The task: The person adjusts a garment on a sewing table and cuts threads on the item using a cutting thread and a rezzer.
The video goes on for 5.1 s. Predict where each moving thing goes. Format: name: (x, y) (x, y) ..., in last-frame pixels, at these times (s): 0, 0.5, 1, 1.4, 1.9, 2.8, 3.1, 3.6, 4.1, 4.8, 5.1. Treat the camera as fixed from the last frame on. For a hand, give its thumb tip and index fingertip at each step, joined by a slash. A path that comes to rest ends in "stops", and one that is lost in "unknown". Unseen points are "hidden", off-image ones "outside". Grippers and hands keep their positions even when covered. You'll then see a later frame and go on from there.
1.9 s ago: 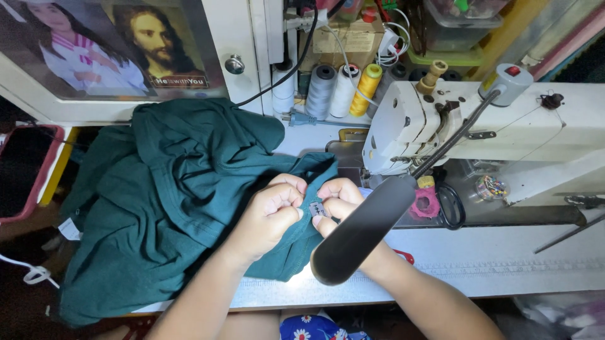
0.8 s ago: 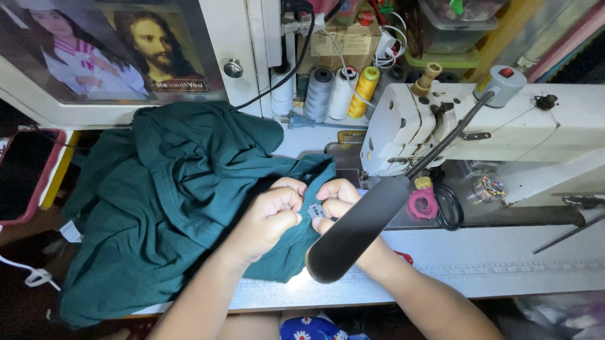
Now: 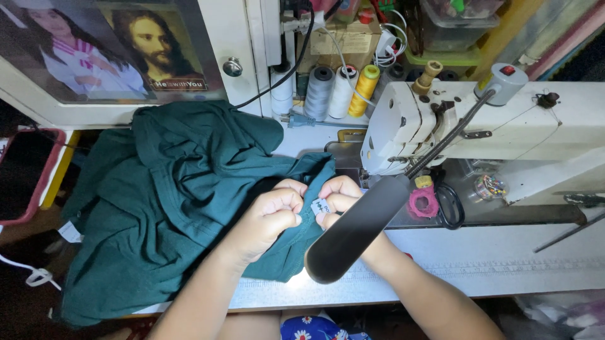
left hand: (298, 220)/(293, 219) (297, 209)/(296, 202) (289, 206)/(301, 206) (300, 207)/(303, 206) (293, 209)/(297, 213) (297, 209)/(298, 212) (294, 210)/(295, 213) (293, 208)/(295, 203) (292, 198)/(294, 193) (287, 194)/(295, 187) (285, 199)/(299, 190)
right hand: (322, 207)/(335, 222) (321, 204)/(338, 219) (320, 202)/(341, 219) (312, 212)/(331, 227) (319, 204)/(334, 222) (315, 211)/(331, 227) (319, 208)/(333, 224) (307, 216)/(322, 229) (310, 206)/(329, 220) (320, 199)/(335, 215) (321, 203)/(340, 221)

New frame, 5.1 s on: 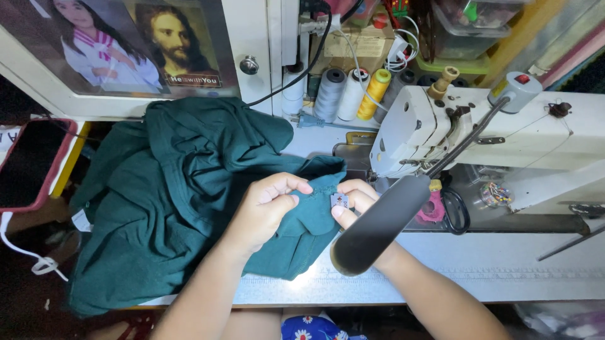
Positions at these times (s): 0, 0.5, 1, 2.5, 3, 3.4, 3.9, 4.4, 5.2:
dark green shirt: (194, 200) (193, 199) (193, 198) (193, 205) (194, 209) (192, 210) (191, 215) (195, 208) (198, 203)
razor blade: (338, 200) (335, 204) (338, 204) (315, 222) (308, 227) hidden hidden hidden (299, 228)
left hand: (294, 197)/(309, 189) (283, 200)/(308, 178) (284, 198)/(304, 175) (260, 187)/(274, 169) (259, 182)/(269, 169) (283, 229)/(274, 193) (293, 248)/(300, 223) (288, 272)/(278, 212) (285, 269)/(273, 261)
right hand: (330, 202)/(348, 221) (329, 209)/(343, 222) (333, 209)/(347, 224) (311, 228)/(330, 228) (309, 231)/(320, 234) (326, 204)/(323, 193) (334, 208)/(326, 200) (329, 204)/(333, 201) (299, 234)/(315, 244)

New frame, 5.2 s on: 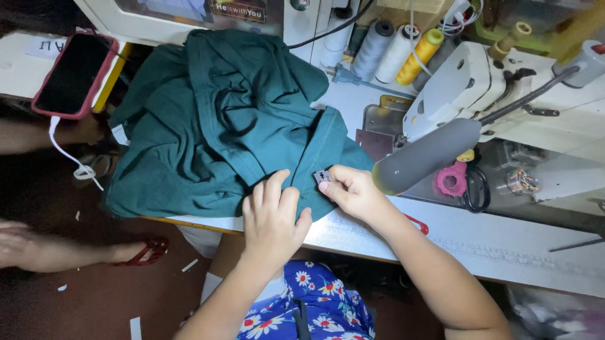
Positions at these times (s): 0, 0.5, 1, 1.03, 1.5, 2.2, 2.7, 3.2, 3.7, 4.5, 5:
razor blade: (321, 177) (318, 181) (313, 185) (313, 184) (319, 186) (328, 189) (341, 206) (345, 217) (356, 214) (354, 232) (347, 229)
left hand: (305, 209)/(295, 200) (274, 196)/(279, 202) (306, 204)/(298, 194) (303, 202)/(297, 193) (286, 190)/(286, 194) (305, 200)/(300, 207) (318, 217)/(313, 218) (319, 220)/(313, 224) (334, 233)/(324, 223) (325, 225)/(320, 226) (326, 227)/(324, 228)
right hand: (322, 181)/(335, 194) (318, 186)/(334, 196) (315, 187)/(315, 190) (315, 186)/(315, 189) (317, 182)/(316, 181) (323, 194)/(330, 202) (339, 205)/(341, 201) (342, 212)/(341, 227) (360, 213)/(353, 219) (345, 230)/(346, 242) (344, 226)/(345, 243)

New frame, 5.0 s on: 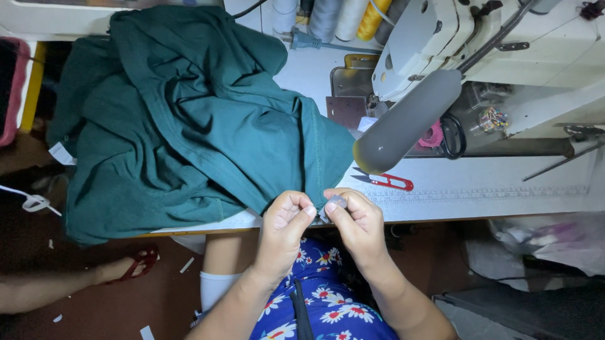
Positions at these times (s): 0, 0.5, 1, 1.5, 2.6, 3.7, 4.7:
razor blade: (334, 205) (336, 198) (347, 198) (332, 179) (311, 175) (314, 169) (276, 184)
left hand: (313, 207)/(311, 208) (315, 207)/(311, 208) (317, 207)/(317, 199) (295, 191)/(280, 137) (272, 184)/(268, 190) (282, 181)/(267, 179) (254, 185)/(255, 191)
right hand: (331, 203)/(334, 219) (334, 194)/(334, 211) (344, 195)/(339, 206) (328, 179)/(327, 185) (308, 175)/(302, 180) (312, 169)/(300, 172) (273, 187)/(279, 199)

